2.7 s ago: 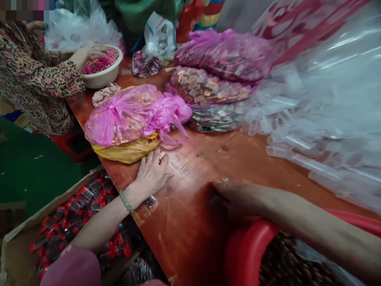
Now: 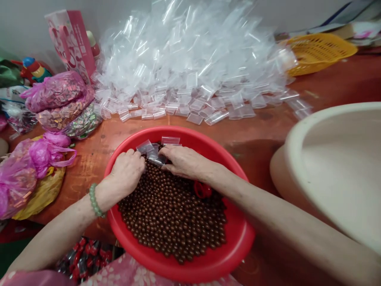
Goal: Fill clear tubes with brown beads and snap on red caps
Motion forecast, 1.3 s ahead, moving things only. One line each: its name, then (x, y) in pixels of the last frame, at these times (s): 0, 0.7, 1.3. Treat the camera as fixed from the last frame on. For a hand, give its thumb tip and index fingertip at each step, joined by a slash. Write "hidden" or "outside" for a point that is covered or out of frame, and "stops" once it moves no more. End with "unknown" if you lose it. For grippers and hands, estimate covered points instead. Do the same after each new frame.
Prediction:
left hand: (138, 169)/(140, 168) (165, 208)/(167, 195) (170, 213)/(162, 197)
right hand: (164, 165)/(162, 161) (165, 165)/(162, 161) (169, 206)/(163, 201)

